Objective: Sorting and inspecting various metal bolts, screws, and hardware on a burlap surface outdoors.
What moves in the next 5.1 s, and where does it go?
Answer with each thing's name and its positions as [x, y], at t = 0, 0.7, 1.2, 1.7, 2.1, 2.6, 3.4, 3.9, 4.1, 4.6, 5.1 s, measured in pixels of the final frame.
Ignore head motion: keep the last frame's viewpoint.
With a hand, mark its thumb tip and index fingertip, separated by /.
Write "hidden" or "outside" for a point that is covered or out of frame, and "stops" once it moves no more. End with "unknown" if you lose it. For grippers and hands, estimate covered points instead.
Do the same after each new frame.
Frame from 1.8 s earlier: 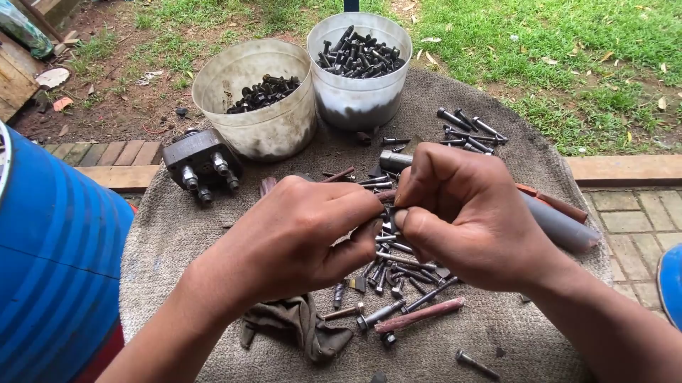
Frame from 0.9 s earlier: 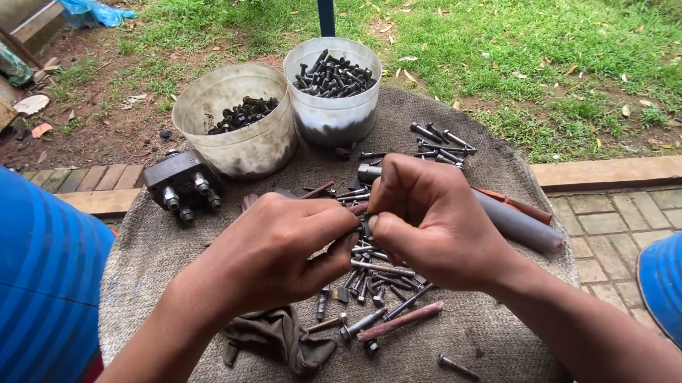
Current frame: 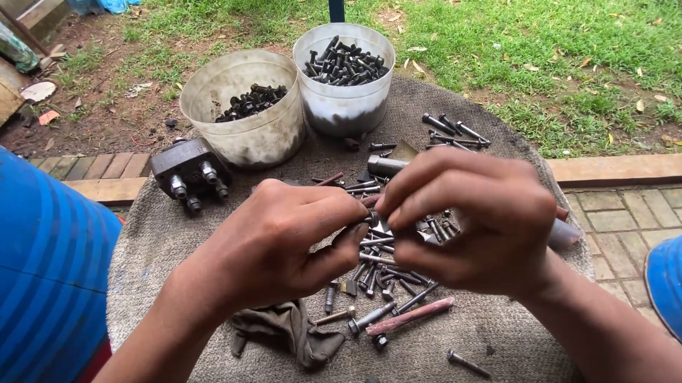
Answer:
dark hex-head bolt: [369, 219] [369, 233] [369, 224] [369, 224] [366, 217] [372, 224] [382, 236] [376, 231] [377, 234] [381, 237] [384, 239]
small folded piece of gray sandpaper: [382, 222] hidden hidden [384, 192] [375, 210] [381, 209] [391, 197] [384, 225] [387, 227] [388, 229] [393, 227]
left hand: [353, 231]/[338, 236] [359, 243]/[330, 250] [359, 232]/[328, 243] [357, 232]/[338, 239] [351, 224]/[336, 237] [357, 231]/[332, 246] [358, 240]/[337, 260] [356, 232]/[331, 250] [363, 236]/[336, 250] [371, 238]/[343, 249] [378, 240]/[347, 252]
right hand: [376, 230]/[395, 227] [378, 277]/[396, 258] [373, 275]/[393, 262] [398, 203]/[393, 194] [377, 224]/[377, 203] [381, 216]/[387, 207] [392, 188]/[396, 187] [383, 229]/[406, 223] [391, 228]/[406, 224] [389, 230]/[411, 228] [393, 228]/[408, 223]

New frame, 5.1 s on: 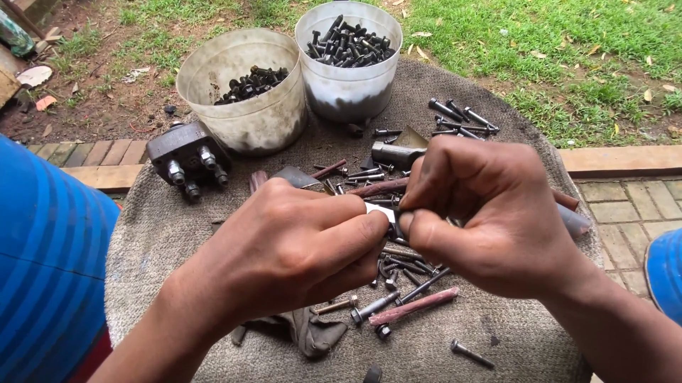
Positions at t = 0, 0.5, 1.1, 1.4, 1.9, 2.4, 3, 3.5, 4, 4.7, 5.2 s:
dark hex-head bolt: [390, 231] [386, 225] [388, 224] [390, 220] [387, 220] [389, 217] [388, 215] [386, 201] [387, 203] [393, 211] [400, 220]
small folded piece of gray sandpaper: [399, 218] [396, 213] [406, 185] [401, 204] [397, 217] [399, 202] [395, 199] [397, 191] [396, 195] [407, 199] [408, 208]
left hand: [384, 232]/[351, 244] [372, 225]/[347, 240] [372, 225]/[347, 239] [375, 224]/[344, 238] [378, 231]/[349, 235] [379, 229]/[353, 232] [373, 224]/[352, 234] [381, 211]/[376, 209] [380, 209]/[365, 219] [382, 217]/[359, 229] [387, 231]/[366, 242]
right hand: [398, 219]/[415, 214] [397, 218]/[412, 212] [403, 195]/[425, 191] [400, 209]/[420, 206] [402, 221]/[420, 218] [397, 212]/[419, 205] [397, 199]/[412, 196] [397, 193]/[416, 187] [399, 201]/[417, 192] [408, 206]/[436, 200] [411, 212]/[444, 208]

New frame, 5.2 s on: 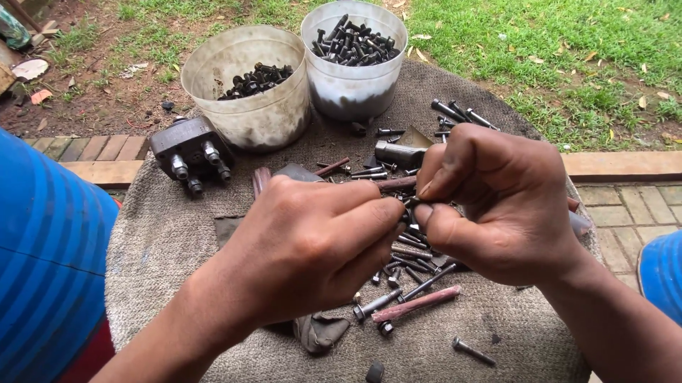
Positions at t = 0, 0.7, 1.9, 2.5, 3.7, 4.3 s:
dark hex-head bolt: [406, 214] [393, 200] [395, 220] [390, 219] [403, 228] [395, 208]
small folded piece of gray sandpaper: [413, 203] [401, 172] [409, 211] [406, 221] [446, 181] [406, 203]
left hand: [393, 225]/[372, 235] [388, 211]/[376, 211] [390, 229]/[372, 239] [386, 226]/[386, 220] [393, 236]/[399, 220] [386, 210]/[353, 228]
right hand: [416, 207]/[449, 203] [400, 183]/[410, 150] [407, 240]/[422, 222] [400, 248]/[417, 235] [455, 185]/[463, 178] [405, 214]/[413, 199]

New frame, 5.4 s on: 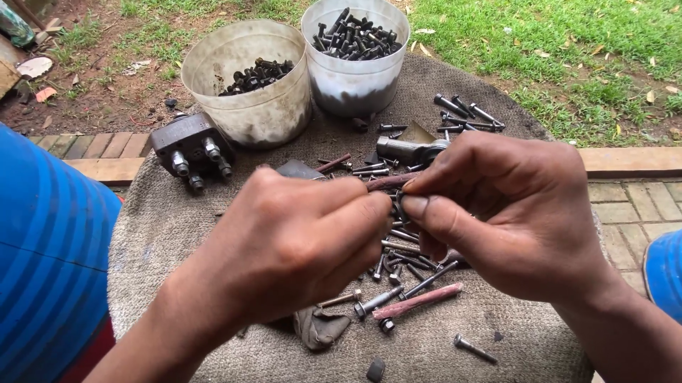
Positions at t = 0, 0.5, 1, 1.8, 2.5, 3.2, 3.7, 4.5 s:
dark hex-head bolt: [394, 211] [395, 212] [378, 192] [387, 207] [401, 226] [385, 198] [380, 199] [387, 205]
small folded piece of gray sandpaper: [402, 198] [402, 193] [400, 185] [401, 200] [411, 203] [408, 189] [394, 191] [431, 188]
left hand: [380, 211]/[354, 230] [385, 218]/[353, 236] [369, 195]/[368, 193] [380, 219]/[382, 203] [390, 232]/[389, 226] [375, 203]/[383, 188] [371, 197]/[381, 192] [376, 206]/[385, 190]
right hand: [405, 203]/[414, 198] [406, 197]/[415, 192] [399, 195]/[408, 176] [410, 225]/[409, 216] [414, 231]/[420, 212] [409, 205]/[422, 164] [400, 214]/[404, 192] [423, 205]/[439, 173]

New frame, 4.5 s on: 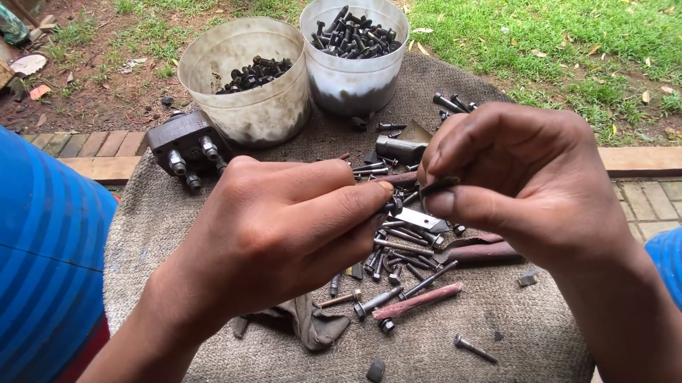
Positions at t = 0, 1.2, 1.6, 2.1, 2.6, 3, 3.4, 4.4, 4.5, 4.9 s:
small folded piece of gray sandpaper: [435, 188] [407, 200] [406, 195] [402, 198] [413, 180] [409, 183] [406, 203] [410, 207] [410, 206] [423, 184]
left hand: [381, 207]/[389, 191] [385, 200]/[362, 219] [383, 204]/[382, 205] [382, 204]/[359, 220] [383, 193]/[380, 195] [383, 199]/[381, 191] [383, 194]/[377, 193] [387, 202]/[379, 206] [390, 202]/[381, 203] [399, 220]/[401, 206]
right hand: [427, 205]/[443, 173] [409, 203]/[412, 189] [407, 203]/[411, 199] [400, 215]/[410, 209] [407, 178]/[418, 189] [417, 203]/[422, 170] [412, 206]/[416, 188] [419, 200]/[419, 196] [419, 200]/[419, 196] [426, 169]/[431, 160]

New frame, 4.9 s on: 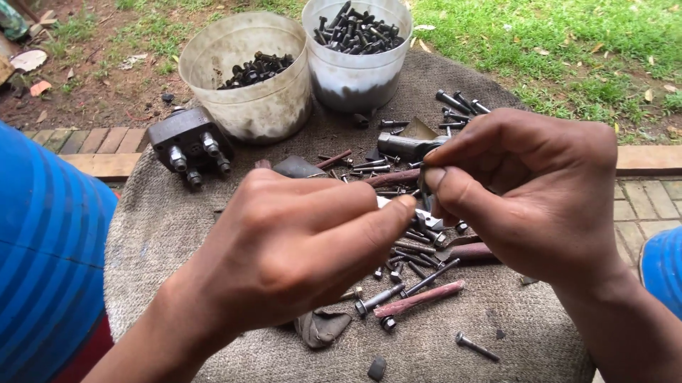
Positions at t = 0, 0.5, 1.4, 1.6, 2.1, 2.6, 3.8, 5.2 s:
dark hex-head bolt: [405, 203] [410, 197] [409, 200] [406, 199] [412, 217] stops
small folded piece of gray sandpaper: [424, 183] [416, 191] [421, 202] [425, 197] [421, 220] stops
left hand: [400, 221]/[402, 206] [394, 204]/[402, 181] [389, 201]/[405, 191] [389, 197]/[395, 199] [390, 205]/[366, 225] [387, 201]/[363, 223] [384, 204]/[363, 223] [399, 218]/[367, 229]
right hand: [427, 168]/[432, 159] [418, 197]/[424, 180] [402, 214]/[417, 192] [430, 187]/[432, 175] [433, 215]/[428, 214] [429, 210]/[424, 213] [419, 206]/[423, 210] [422, 206]/[427, 205]

